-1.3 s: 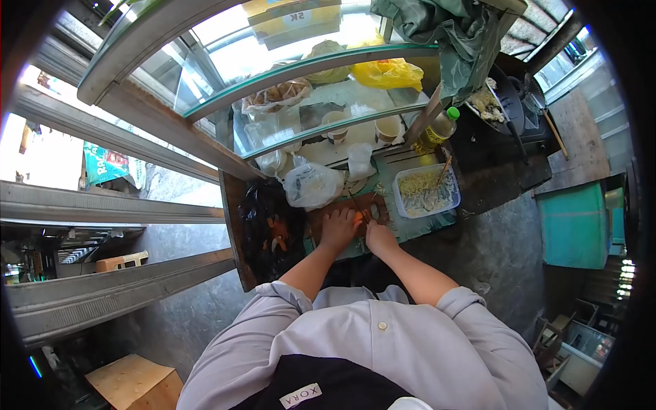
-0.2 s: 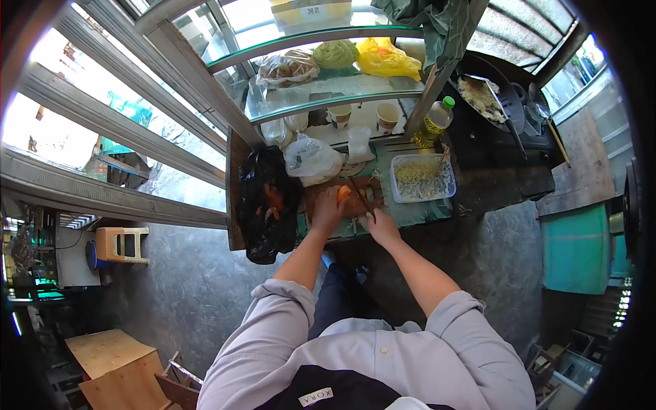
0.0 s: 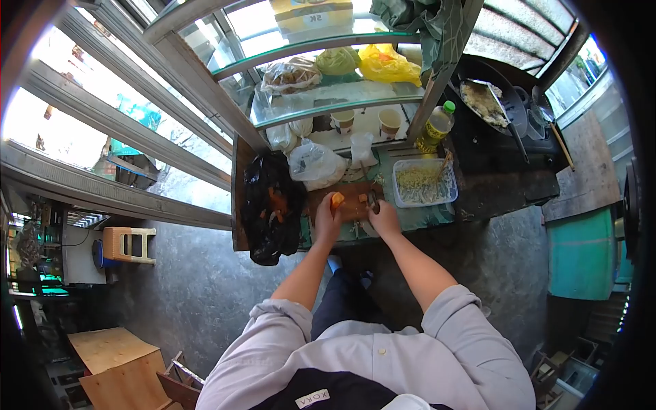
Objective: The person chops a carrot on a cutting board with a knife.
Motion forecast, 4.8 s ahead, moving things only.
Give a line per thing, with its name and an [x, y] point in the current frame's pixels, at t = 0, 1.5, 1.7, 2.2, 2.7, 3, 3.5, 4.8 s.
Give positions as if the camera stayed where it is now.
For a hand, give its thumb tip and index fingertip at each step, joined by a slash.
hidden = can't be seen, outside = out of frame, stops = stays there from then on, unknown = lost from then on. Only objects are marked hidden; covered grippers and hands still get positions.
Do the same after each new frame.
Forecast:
orange carrot: [337, 200] [222, 195] [270, 195] [338, 202] [337, 202] [344, 203] [344, 201] [349, 198]
kitchen knife: [373, 201] [330, 198] [352, 212] [361, 219] [345, 209] [350, 209] [356, 210] [360, 205]
left hand: [343, 205]/[335, 194] [209, 179]/[228, 173] [264, 182]/[279, 181] [337, 210]/[335, 196] [333, 212]/[327, 202] [346, 212]/[335, 207] [350, 210]/[333, 195] [344, 208]/[338, 197]
right hand: [366, 209]/[374, 209] [323, 219]/[326, 213] [343, 235]/[344, 232] [361, 238]/[366, 240] [352, 230]/[358, 226] [357, 230]/[363, 226] [362, 230]/[367, 232] [371, 224]/[376, 227]

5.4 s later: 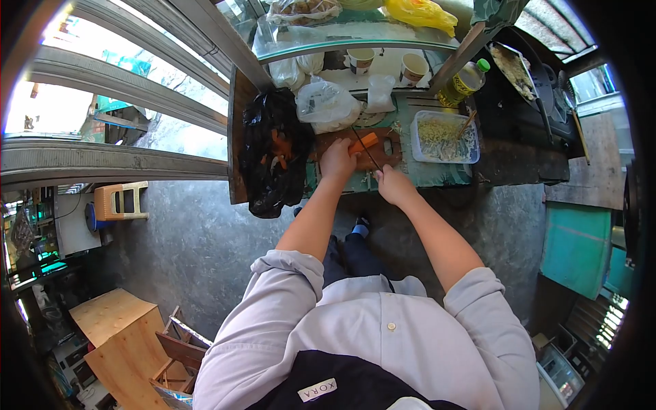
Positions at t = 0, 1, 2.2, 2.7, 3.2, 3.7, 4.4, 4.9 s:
orange carrot: [363, 143] [363, 144] [349, 150] [354, 153] stops
right hand: [379, 171]/[385, 174] [375, 174]/[383, 172] [379, 179]/[383, 178] [369, 181]/[375, 176] [370, 186]/[375, 180] [374, 185]/[381, 179] [371, 184]/[376, 181] [374, 191]/[379, 186]

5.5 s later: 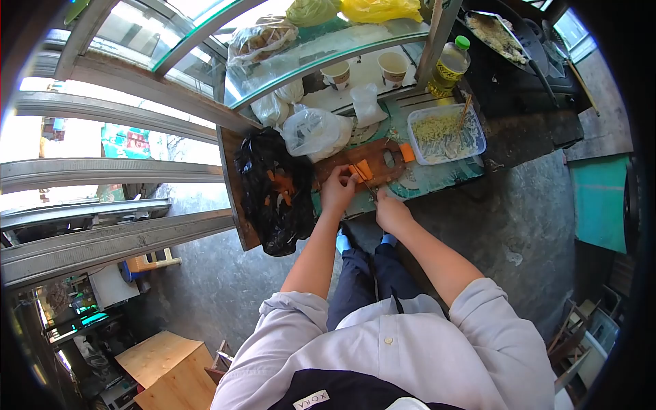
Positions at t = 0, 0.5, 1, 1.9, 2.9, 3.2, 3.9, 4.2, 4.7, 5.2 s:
right hand: [379, 204]/[383, 199] [381, 208]/[387, 204] [377, 206]/[383, 201] [376, 208]/[382, 201] [375, 208]/[382, 202] [376, 209]/[382, 203] [377, 209]/[384, 203] [381, 219]/[387, 216] [375, 212]/[383, 209] unknown

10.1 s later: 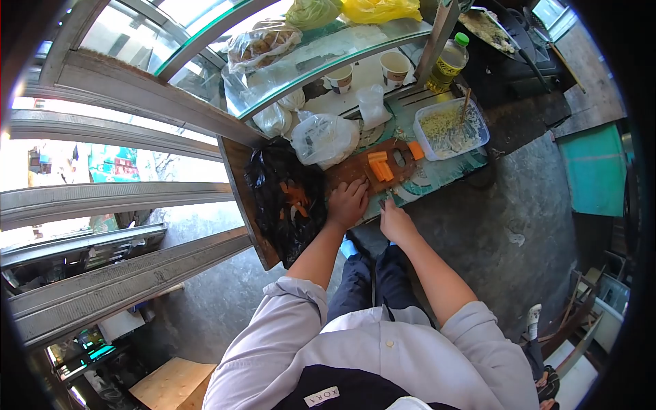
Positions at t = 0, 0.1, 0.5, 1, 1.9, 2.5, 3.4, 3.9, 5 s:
orange carrot: [366, 188] [366, 187] [366, 187] [364, 186] [365, 187] [366, 175] [352, 185] stops
kitchen knife: [380, 195] [376, 193] [375, 189] [373, 190] [375, 198] [388, 181] [369, 192] [369, 200] [368, 200]
left hand: [365, 195]/[367, 184] [365, 194]/[367, 183] [362, 196]/[367, 184] [361, 196]/[365, 184] [361, 196]/[364, 187] [379, 184]/[368, 168] [355, 198]/[345, 175] [355, 197]/[350, 186] [356, 196]/[352, 187]

